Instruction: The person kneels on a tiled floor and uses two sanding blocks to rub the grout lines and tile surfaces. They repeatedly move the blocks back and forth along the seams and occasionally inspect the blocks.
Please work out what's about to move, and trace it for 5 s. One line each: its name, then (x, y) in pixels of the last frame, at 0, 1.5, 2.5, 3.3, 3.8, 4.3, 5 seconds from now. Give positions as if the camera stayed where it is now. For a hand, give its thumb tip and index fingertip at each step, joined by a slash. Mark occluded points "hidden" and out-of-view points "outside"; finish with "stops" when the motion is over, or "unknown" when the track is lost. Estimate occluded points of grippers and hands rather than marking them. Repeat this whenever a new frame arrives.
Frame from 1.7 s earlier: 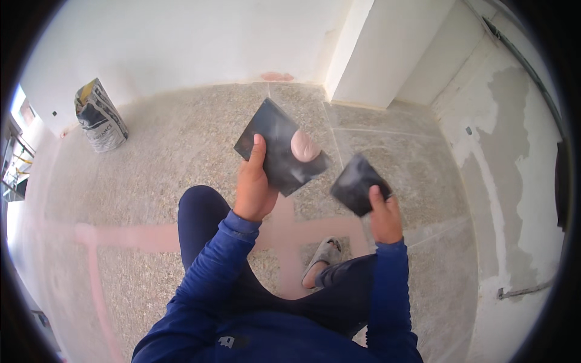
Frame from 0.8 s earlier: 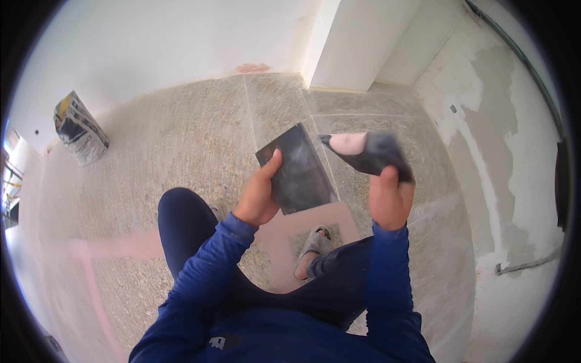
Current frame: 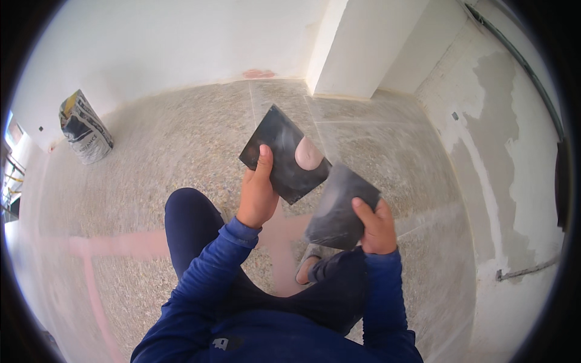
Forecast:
dark rectangular metal scraper: (285, 154) (199, 165) (205, 164) (199, 167) (199, 168) (190, 169) (199, 162)
dark rectangular metal scraper: (341, 207) (331, 160) (336, 175) (348, 203) (329, 157) (332, 168) (340, 190)
left hand: (261, 146)/(279, 138) (191, 150)/(186, 158) (202, 147)/(189, 155) (190, 149)/(184, 156) (191, 149)/(182, 160) (183, 150)/(172, 155) (196, 141)/(182, 145)
right hand: (358, 199)/(352, 187) (337, 161)/(329, 159) (340, 183)/(330, 174) (349, 209)/(341, 199) (334, 162)/(323, 154) (336, 173)/(324, 168) (344, 198)/(331, 191)

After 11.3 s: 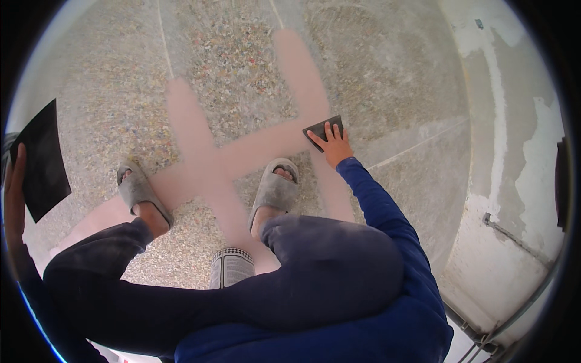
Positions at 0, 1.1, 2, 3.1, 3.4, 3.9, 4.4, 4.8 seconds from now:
dark rectangular metal scraper: (40, 162) hidden (274, 306) (261, 360) hidden hidden (223, 344) hidden
dark rectangular metal scraper: (324, 132) hidden (455, 57) (217, 74) hidden hidden (469, 59) (224, 65)

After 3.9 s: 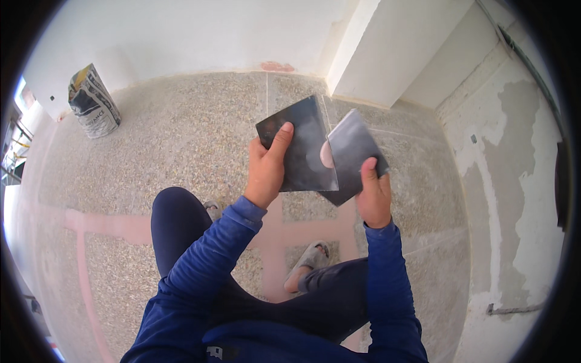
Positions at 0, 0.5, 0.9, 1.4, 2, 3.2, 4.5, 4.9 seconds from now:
dark rectangular metal scraper: (300, 145) (342, 204) (255, 119) (233, 73) (255, 102) (309, 120) hidden hidden
dark rectangular metal scraper: (354, 156) (384, 160) (343, 163) (430, 124) (387, 138) (332, 164) (390, 267) (387, 269)
left hand: (289, 127)/(296, 130) (341, 173)/(349, 182) (232, 96)/(254, 96) (211, 57)/(223, 57) (234, 76)/(240, 78) (305, 118)/(306, 113) unknown
right hand: (373, 157)/(352, 144) (391, 145)/(370, 157) (362, 147)/(349, 144) (439, 153)/(428, 145) (377, 152)/(365, 150) (346, 154)/(336, 146) (389, 271)/(388, 266) (383, 270)/(388, 261)

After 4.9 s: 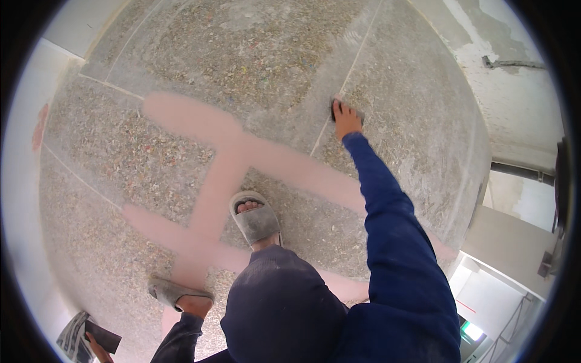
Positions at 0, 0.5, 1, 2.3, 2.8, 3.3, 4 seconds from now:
dark rectangular metal scraper: hidden (102, 339) (95, 330) (93, 326) (95, 331) (88, 323) (92, 323)
dark rectangular metal scraper: (345, 113) (341, 96) (332, 116) (326, 141) (338, 97) (330, 138) (333, 123)
right hand: (342, 117)/(336, 101) (348, 104)/(339, 89) (336, 125)/(329, 107) (320, 151)/(315, 131) (344, 108)/(336, 88) (325, 149)/(317, 128) (332, 134)/(323, 114)

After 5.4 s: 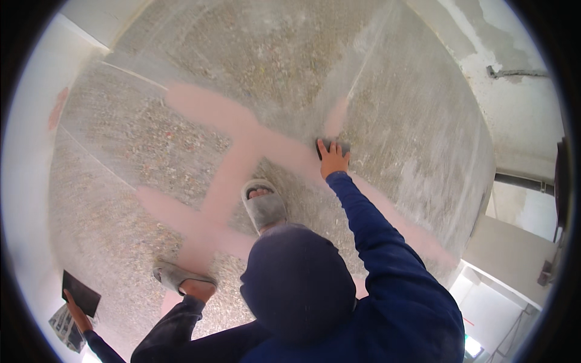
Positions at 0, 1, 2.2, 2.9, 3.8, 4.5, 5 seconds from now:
dark rectangular metal scraper: (81, 294) hidden (95, 328) hidden hidden (84, 301) (97, 311)
dark rectangular metal scraper: (331, 149) (63, 312) (57, 215) (32, 219) (59, 303) (373, 139) (334, 148)
right hand: (328, 159)/(321, 138) (94, 306)/(53, 322) (27, 206)/(44, 218) unknown

